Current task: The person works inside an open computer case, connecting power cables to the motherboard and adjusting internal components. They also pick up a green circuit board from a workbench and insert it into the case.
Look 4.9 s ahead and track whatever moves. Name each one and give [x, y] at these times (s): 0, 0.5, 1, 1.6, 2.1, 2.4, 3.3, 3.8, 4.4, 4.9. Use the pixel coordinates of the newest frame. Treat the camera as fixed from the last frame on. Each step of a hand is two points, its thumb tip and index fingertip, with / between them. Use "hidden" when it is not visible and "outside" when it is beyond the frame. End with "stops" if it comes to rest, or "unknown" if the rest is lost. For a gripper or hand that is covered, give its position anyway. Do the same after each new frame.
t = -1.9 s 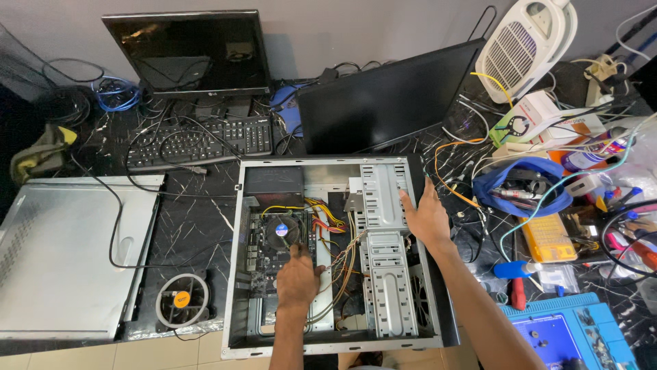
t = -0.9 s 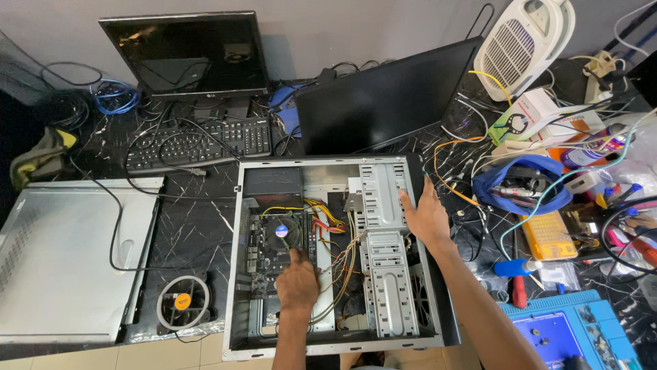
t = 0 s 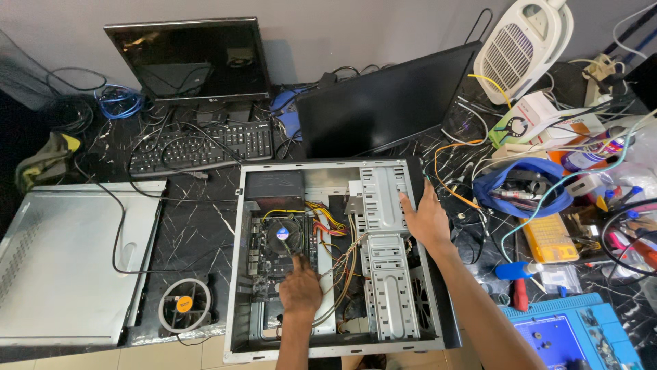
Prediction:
left hand: [315, 274]/[302, 256] [310, 278]/[304, 259] [321, 272]/[305, 255] [229, 202]/[221, 209] [249, 200]/[252, 209] [249, 206]/[250, 208] [246, 203]/[247, 209] stops
right hand: [401, 195]/[428, 180] [401, 195]/[427, 180] [327, 219]/[328, 215] [323, 222]/[321, 225] [319, 217]/[317, 219] stops

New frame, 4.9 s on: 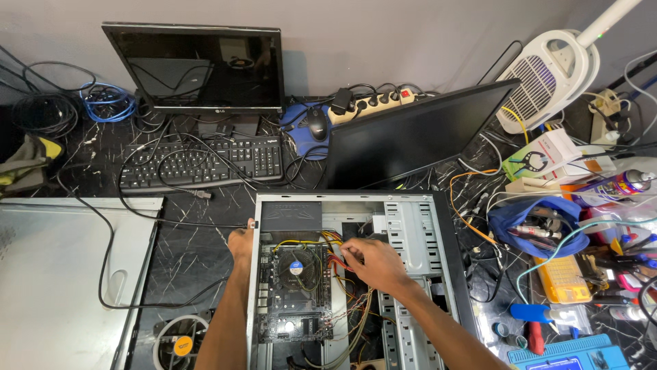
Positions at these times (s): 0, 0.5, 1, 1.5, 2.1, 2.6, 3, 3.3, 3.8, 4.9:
left hand: [253, 219]/[253, 233] [251, 219]/[250, 233] [233, 228]/[233, 239] [315, 266]/[311, 256] [340, 313]/[323, 287] [339, 305]/[319, 285] [331, 296]/[324, 285] [334, 294]/[323, 278] [338, 313]/[320, 284] [345, 316]/[320, 284]
right hand: [346, 254]/[342, 250] [346, 255]/[343, 254] [344, 258]/[340, 254] [332, 265]/[329, 265] [327, 279]/[324, 276] [330, 275]/[322, 263] [317, 262]/[329, 272] [315, 265]/[330, 277] [315, 259]/[328, 270] [315, 255]/[317, 257]

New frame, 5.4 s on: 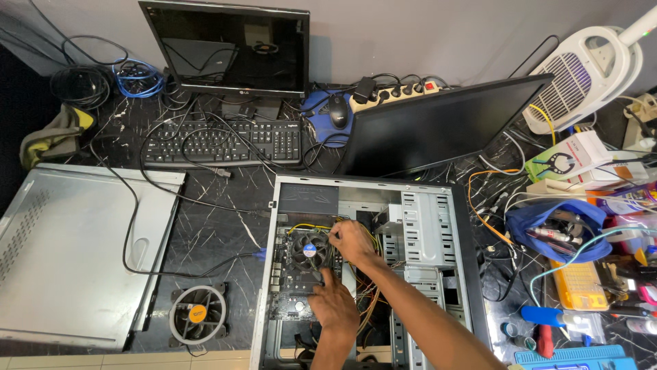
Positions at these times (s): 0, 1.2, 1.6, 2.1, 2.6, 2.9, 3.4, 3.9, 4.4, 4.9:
left hand: [346, 306]/[329, 281] [338, 303]/[325, 282] [342, 300]/[333, 268] [325, 275]/[326, 270] [328, 281]/[327, 270] [336, 308]/[318, 304] [341, 324]/[327, 287] [339, 315]/[326, 318] [335, 284]/[324, 295] [329, 288]/[325, 296]
right hand: [330, 237]/[329, 240] [339, 235]/[329, 246] [332, 234]/[329, 234] [333, 243]/[331, 243] [335, 237]/[332, 233] [348, 240]/[333, 232] [350, 246]/[334, 228] [342, 256]/[344, 251] [350, 263]/[341, 242] [346, 253]/[336, 239]

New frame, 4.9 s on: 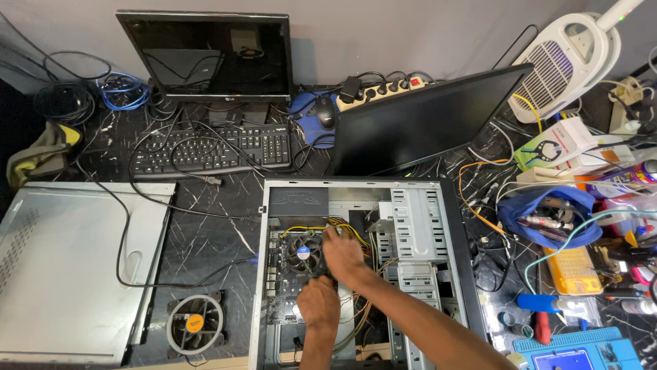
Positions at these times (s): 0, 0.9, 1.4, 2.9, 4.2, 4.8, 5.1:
right hand: [340, 252]/[329, 239] [324, 232]/[336, 231] [326, 233]/[339, 235] [345, 254]/[326, 237] [333, 254]/[325, 232] [325, 250]/[325, 238] [325, 249]/[323, 233]

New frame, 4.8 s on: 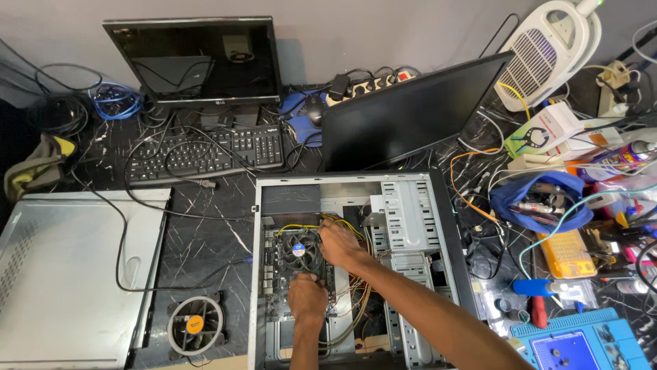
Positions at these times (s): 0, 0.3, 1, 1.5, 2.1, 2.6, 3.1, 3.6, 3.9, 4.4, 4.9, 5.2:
green RAM stick with white label: hidden hidden hidden hidden [446, 290] outside outside outside outside hidden hidden hidden
green RAM stick with black chips: hidden hidden hidden hidden hidden outside outside outside outside outside [467, 295] [387, 270]
left hand: [320, 282]/[313, 282] [316, 282]/[312, 285] [321, 281]/[316, 282] [323, 276]/[316, 283] [400, 280]/[396, 284] outside outside outside outside outside [446, 325]/[414, 301] [358, 305]/[352, 293]
right hand: [320, 246]/[320, 233] [320, 245]/[318, 229] [317, 238]/[319, 228] [320, 240]/[324, 234] [485, 299]/[493, 308] outside outside outside outside outside [470, 303]/[512, 285] [389, 275]/[420, 243]

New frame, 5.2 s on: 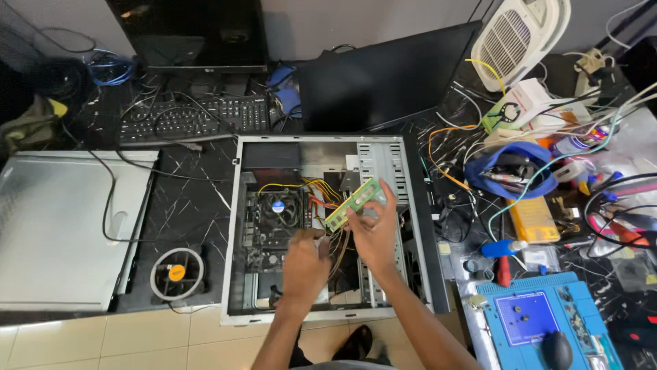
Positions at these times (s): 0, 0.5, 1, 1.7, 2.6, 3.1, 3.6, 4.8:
green RAM stick with black chips: [352, 205] [330, 200] [306, 209] [303, 212] [302, 214] stops
left hand: [327, 243]/[323, 234] [299, 231]/[301, 221] [293, 227]/[296, 209] [291, 229]/[298, 198] [294, 226]/[295, 202] [293, 225]/[302, 190] [307, 215]/[308, 195] [303, 216]/[294, 191]
right hand: [353, 209]/[384, 183] [329, 207]/[346, 192] [305, 216]/[313, 208] [307, 221]/[312, 212] [306, 223]/[308, 217] [305, 225]/[306, 221] [302, 242]/[312, 235] [304, 196]/[310, 193]

